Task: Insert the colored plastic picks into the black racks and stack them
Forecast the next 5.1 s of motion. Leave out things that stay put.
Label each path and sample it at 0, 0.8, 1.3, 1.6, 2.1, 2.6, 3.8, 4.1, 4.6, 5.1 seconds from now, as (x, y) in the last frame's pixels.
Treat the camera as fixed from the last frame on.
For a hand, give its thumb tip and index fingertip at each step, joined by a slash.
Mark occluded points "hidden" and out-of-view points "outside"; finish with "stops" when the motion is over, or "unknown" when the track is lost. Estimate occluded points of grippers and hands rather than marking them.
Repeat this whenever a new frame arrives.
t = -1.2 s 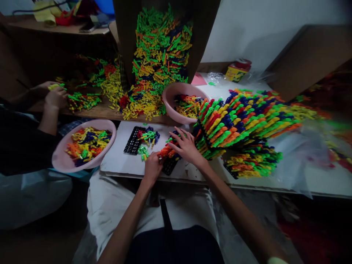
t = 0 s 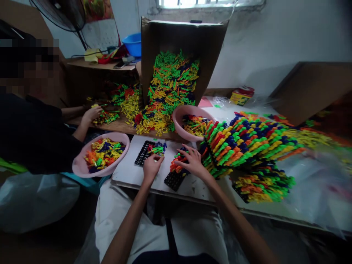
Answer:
black rack partly filled with colored picks: (178, 169) (184, 165) (185, 164) (186, 163) (186, 162) (186, 162) (186, 163) (188, 162) stops
bunch of dark blue picks: (157, 150) (179, 169) (177, 172) (177, 172) (177, 168) (181, 169) (184, 168) stops
bunch of green picks: (158, 150) (158, 150) (158, 150) (158, 150) (158, 150) (158, 150) (165, 168) (188, 181) (191, 175) (191, 170)
left hand: (164, 157)/(162, 159) (176, 177)/(174, 178) (177, 175)/(174, 177) (177, 175)/(175, 178) (177, 173)/(174, 177) (178, 173)/(175, 173) (170, 173)/(169, 170) (179, 181)/(184, 176) (183, 179)/(184, 179) (185, 178)/(183, 177)
right hand: (175, 160)/(177, 150) (189, 168)/(190, 165) (192, 172)/(189, 168) (192, 173)/(189, 169) (191, 173)/(188, 168) (184, 166)/(188, 157) (198, 172)/(197, 164) (197, 175)/(193, 170) (194, 178)/(193, 171) (193, 173)/(192, 170)

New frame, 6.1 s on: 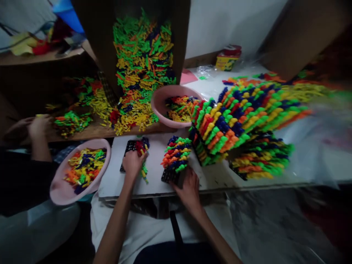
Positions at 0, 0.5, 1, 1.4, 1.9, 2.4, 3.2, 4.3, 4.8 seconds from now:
bunch of red picks: (140, 147) (154, 165) (164, 173) (168, 172) (169, 163) stops
bunch of dark blue picks: (145, 142) (145, 142) (145, 142) (145, 142) (145, 142) (151, 143) (163, 181) (173, 167) (171, 169)
left hand: (145, 153)/(139, 156) (162, 177)/(161, 172) (168, 173)/(166, 171) (169, 172)/(169, 172) (169, 171)/(169, 171) (152, 149)/(148, 148) (174, 182)/(172, 180) (176, 172)/(174, 174) (173, 172)/(172, 176)
right hand: (171, 179)/(185, 163) (178, 178)/(183, 167) (178, 178)/(184, 166) (178, 178)/(183, 167) (179, 177)/(184, 167) (178, 178)/(184, 167) stops

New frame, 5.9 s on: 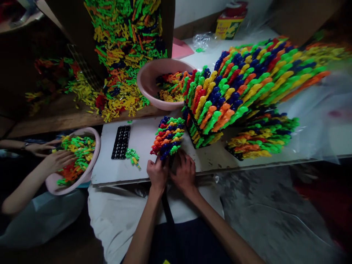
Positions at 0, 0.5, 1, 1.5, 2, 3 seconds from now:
bunch of green picks: (133, 156) (133, 156) (133, 156) (131, 156) (167, 161) (171, 151)
left hand: (166, 158)/(164, 159) (165, 157)/(162, 161) (165, 156)/(163, 156) (137, 166)/(134, 170) (165, 180)/(162, 177) (168, 162)/(169, 163)
right hand: (169, 165)/(176, 151) (169, 165)/(176, 151) (170, 164)/(175, 152) (167, 164)/(174, 152) (173, 172)/(173, 160) (173, 159)/(170, 154)

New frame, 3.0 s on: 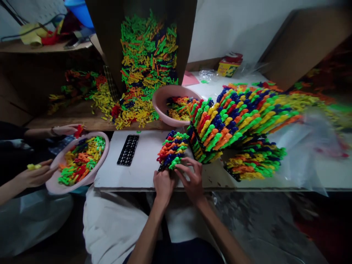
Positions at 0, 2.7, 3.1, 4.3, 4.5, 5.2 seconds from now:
handful of mixed colored picks: hidden hidden (126, 99) (121, 158) stops
bunch of yellow picks: hidden hidden hidden (124, 150) (139, 167) (151, 173)

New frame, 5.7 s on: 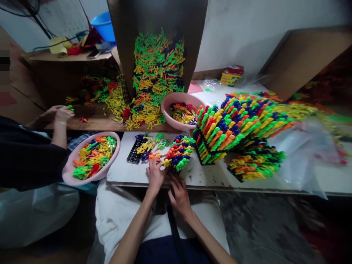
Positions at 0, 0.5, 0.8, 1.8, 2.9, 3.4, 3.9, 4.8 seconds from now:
bunch of yellow picks: (164, 165) (173, 165) (173, 165) (173, 165) (173, 165) (173, 165) (173, 165) hidden
bunch of orange picks: (155, 156) (158, 153) (147, 156) (174, 172) (179, 167) stops
bunch of green picks: (163, 144) (163, 144) (163, 144) (163, 144) (163, 144) (160, 142) (157, 170) (185, 172)
left hand: (168, 168)/(167, 164) (165, 157)/(166, 154) (155, 155)/(153, 154) (175, 173)/(174, 174) (174, 174)/(178, 173) (159, 148)/(161, 148) (165, 174)/(163, 174) (183, 177)/(182, 173)
right hand: (173, 189)/(167, 181) (176, 191)/(171, 180) (178, 188)/(174, 183) (189, 168)/(186, 163) (183, 164)/(194, 154) (192, 169)/(199, 160) (197, 176)/(192, 171) (194, 175)/(192, 170)

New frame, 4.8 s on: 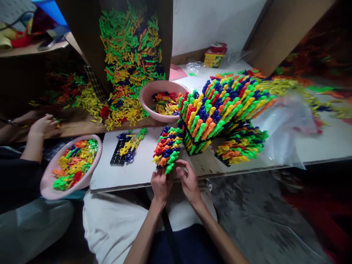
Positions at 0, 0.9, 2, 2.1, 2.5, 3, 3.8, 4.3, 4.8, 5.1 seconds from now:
bunch of green picks: (170, 166) (173, 157) (168, 157) stops
bunch of green picks: (142, 133) (142, 133) (125, 139) (128, 152) (152, 163) (152, 160) (146, 161) stops
bunch of yellow picks: hidden hidden hidden hidden (126, 147) (126, 147) (126, 147) (138, 147) (146, 172) (158, 175)
dark blue pick: hidden hidden hidden hidden (129, 157) (129, 157) (129, 157) (143, 151) (142, 169) (129, 172)
left hand: (169, 171)/(169, 167) (170, 168)/(169, 166) (137, 143)/(139, 143) (141, 156)/(140, 155) (156, 167)/(156, 166) (156, 165)/(157, 162) (146, 160)/(148, 160) (132, 156)/(132, 154) (138, 176)/(139, 176) (128, 188)/(131, 185)
right hand: (178, 168)/(176, 163) (171, 161)/(168, 159) (171, 162)/(169, 157) (170, 161)/(167, 157) (163, 156)/(162, 154) (163, 156)/(162, 156) (165, 158)/(163, 154) (170, 177)/(166, 171) (143, 179)/(149, 168) (157, 179)/(157, 176)

